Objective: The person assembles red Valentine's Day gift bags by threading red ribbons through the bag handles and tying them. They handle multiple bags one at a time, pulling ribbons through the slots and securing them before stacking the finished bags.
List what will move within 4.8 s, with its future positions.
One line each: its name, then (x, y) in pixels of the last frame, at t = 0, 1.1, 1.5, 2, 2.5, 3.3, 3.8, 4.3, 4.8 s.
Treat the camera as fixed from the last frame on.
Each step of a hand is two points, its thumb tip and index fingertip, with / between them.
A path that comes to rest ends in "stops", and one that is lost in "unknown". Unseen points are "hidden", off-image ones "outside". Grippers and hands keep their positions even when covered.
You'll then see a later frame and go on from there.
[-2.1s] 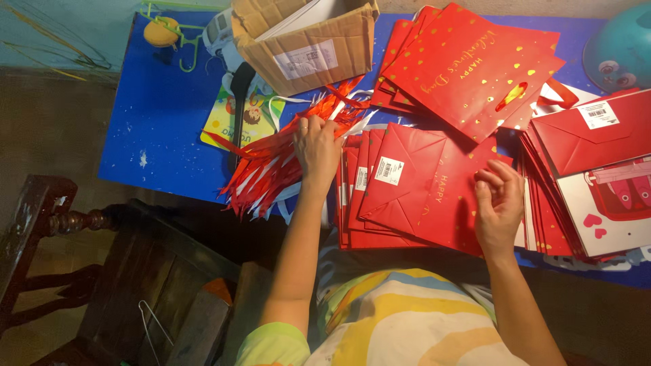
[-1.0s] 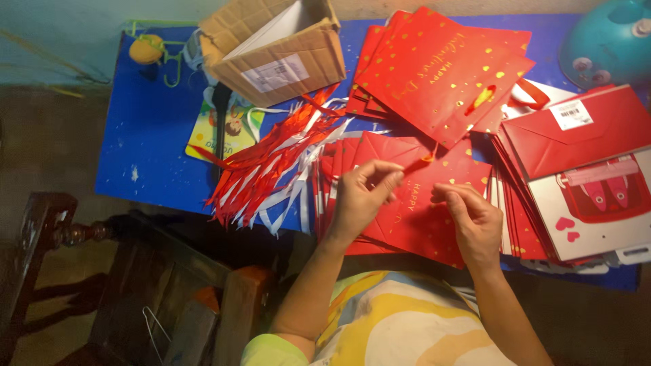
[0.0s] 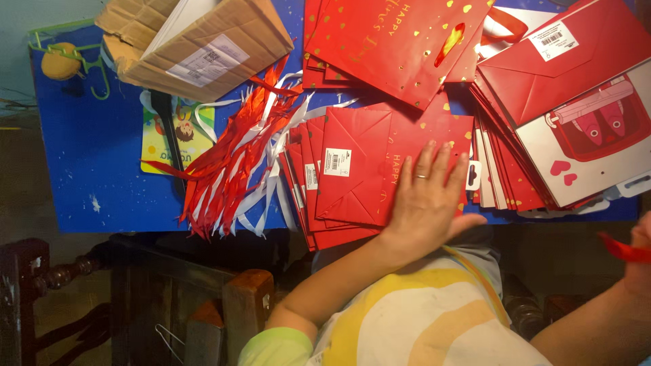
red Valentine's gift bag with gold hearts: (393, 169) (379, 171) (381, 171) stops
red satin ribbon: (626, 250) (421, 219) (424, 223) (426, 222) (425, 219) (425, 215) (426, 201) (418, 194) (411, 192)
left hand: (474, 217)/(461, 159) (411, 207)/(421, 185) (418, 209)/(424, 192) (419, 208)/(423, 202) (409, 196)/(409, 192) (409, 193)/(410, 192) (402, 184)/(402, 185) (385, 175)/(387, 176) (373, 170)/(377, 171)
right hand: outside (433, 213)/(438, 206) (432, 212)/(440, 207) (435, 213)/(439, 203) (435, 211)/(438, 202) (437, 211)/(438, 200) (438, 211)/(437, 200) (437, 210)/(438, 200) (443, 213)/(442, 201)

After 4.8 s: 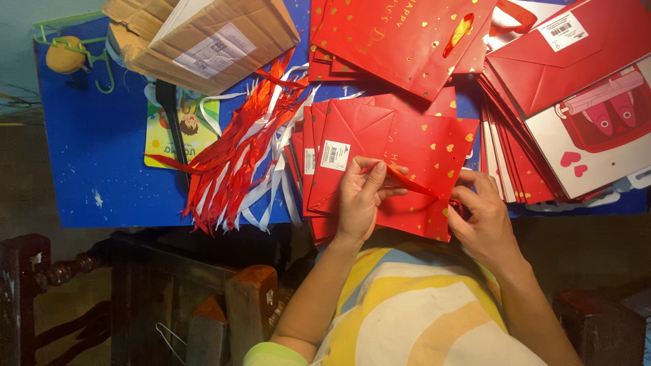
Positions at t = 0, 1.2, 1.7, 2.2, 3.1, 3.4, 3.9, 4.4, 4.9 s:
red satin ribbon: (417, 186) (407, 191) (395, 196) (390, 195) (382, 194) (375, 194) (371, 207) (416, 213) (416, 215)
left hand: (379, 164)/(383, 165) (358, 163)/(362, 162) (334, 160)/(337, 160) (326, 160)/(329, 163) (317, 157)/(321, 161) (303, 159)/(306, 163) (320, 162)/(323, 167) (430, 172)/(434, 163) (439, 169)/(431, 163)
right hand: (449, 208)/(448, 196) (448, 204)/(446, 194) (450, 200)/(447, 188) (449, 200)/(446, 186) (453, 203)/(449, 191) (451, 202)/(448, 188) (466, 182)/(467, 158) (455, 180)/(464, 148) (453, 188)/(452, 162)

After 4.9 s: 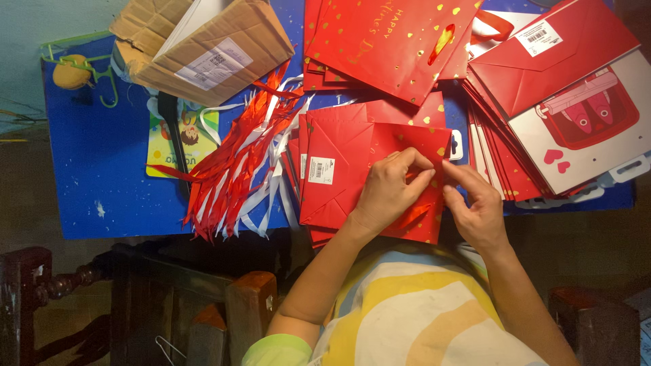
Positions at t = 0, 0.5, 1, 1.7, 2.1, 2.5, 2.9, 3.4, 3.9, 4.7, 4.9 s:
red satin ribbon: (411, 216) (392, 222) (396, 214) (396, 214) (395, 212) (400, 198) (399, 196) (400, 193) (399, 193) (405, 190) (410, 189)
left hand: (431, 171)/(424, 165) (413, 153)/(417, 154) (415, 156)/(420, 154) (415, 156)/(421, 151) (414, 154)/(419, 148) (413, 154)/(418, 146) (413, 155)/(417, 146) (413, 154)/(416, 149) stops
right hand: (446, 189)/(444, 164) (442, 171)/(442, 166) (599, 342)/(598, 341) (459, 178)/(458, 168) (456, 169)/(457, 170) (489, 157)/(493, 157) (457, 169)/(456, 163) (467, 163)/(466, 162) (453, 169)/(454, 169) (454, 168)/(455, 167) (465, 161)/(467, 160)

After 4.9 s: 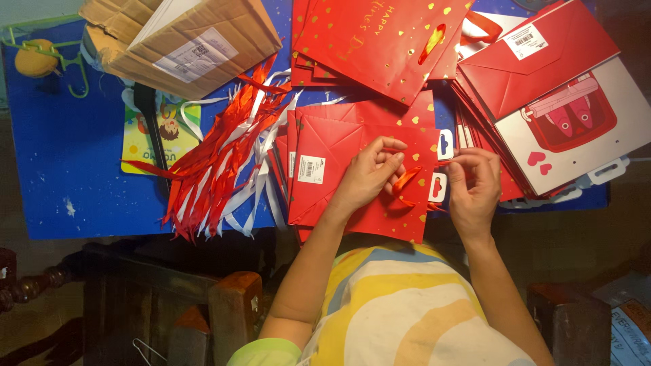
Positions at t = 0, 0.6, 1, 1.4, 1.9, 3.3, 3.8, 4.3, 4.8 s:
red Valentine's gift bag with gold hearts: (363, 179) (363, 178) (361, 178) (360, 179) (361, 179) (359, 187) (360, 198) (447, 166) (403, 149)
red satin ribbon: (398, 188) (400, 187) (413, 179) (416, 180) (412, 183) (397, 176) hidden hidden hidden
left hand: (399, 156)/(403, 151) (407, 158)/(406, 151) (435, 195)/(415, 146) (433, 192)/(413, 145) (427, 192)/(407, 164) (388, 198)/(379, 199) (424, 225)/(417, 216) (268, 98)/(267, 91) (294, 88)/(287, 88)
right hand: (451, 161)/(453, 160) (447, 163)/(448, 160) (443, 171)/(445, 167) (467, 159)/(467, 163) (463, 161)/(463, 163) (399, 222)/(397, 209) (419, 211)/(422, 198) (490, 188)/(507, 163) (477, 177)/(496, 148)

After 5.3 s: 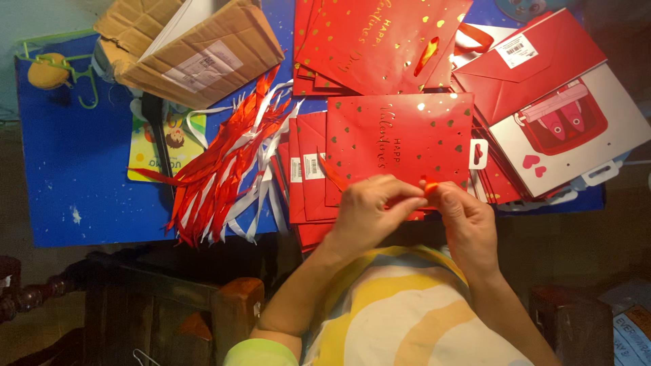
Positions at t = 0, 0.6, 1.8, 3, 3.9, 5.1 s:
red Valentine's gift bag with gold hearts: (399, 153) (399, 153) (379, 150) (373, 153) stops
red satin ribbon: (351, 186) (483, 227) (492, 179) (410, 200) (405, 192) (407, 181)
left hand: (423, 201)/(421, 192) (443, 220)/(434, 211) (439, 187)/(427, 133) (403, 186)/(406, 170) (388, 173)/(390, 173) (391, 174)/(393, 175)
right hand: (448, 196)/(430, 190) (586, 186)/(571, 186) (492, 186)/(495, 177) (421, 194)/(423, 186) (422, 190)/(424, 186) (425, 190)/(423, 186)

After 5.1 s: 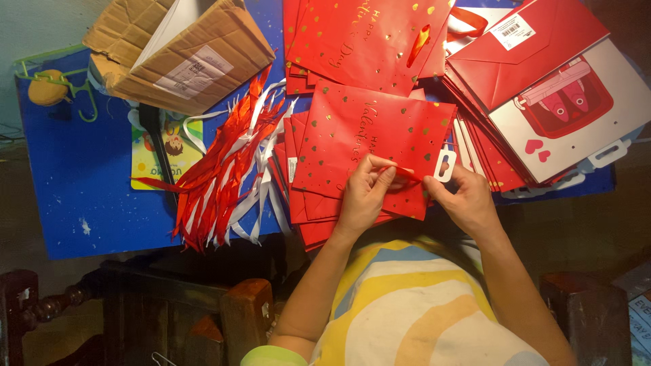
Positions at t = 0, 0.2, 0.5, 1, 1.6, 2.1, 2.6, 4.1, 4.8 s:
red Valentine's gift bag with gold hearts: (370, 148) (370, 149) (371, 149) (370, 149) (369, 150) (368, 151) (368, 151) (364, 170) (362, 176)
red satin ribbon: (409, 174) (406, 173) (399, 171) (394, 174) (384, 187) (378, 188) (368, 188) (402, 206) (402, 210)
left hand: (392, 167)/(394, 168) (387, 168)/(389, 166) (372, 160)/(374, 159) (366, 159)/(368, 160) (348, 154)/(351, 156) (343, 153)/(345, 158) (318, 154)/(324, 163) (403, 175)/(398, 174) (412, 175)/(401, 181)
right hand: (427, 181)/(426, 178) (428, 181)/(427, 177) (429, 181)/(428, 179) (429, 182)/(430, 180) (429, 183)/(428, 178) (427, 182)/(425, 180) (427, 182)/(425, 178) (429, 193)/(426, 183) (436, 208)/(423, 171)

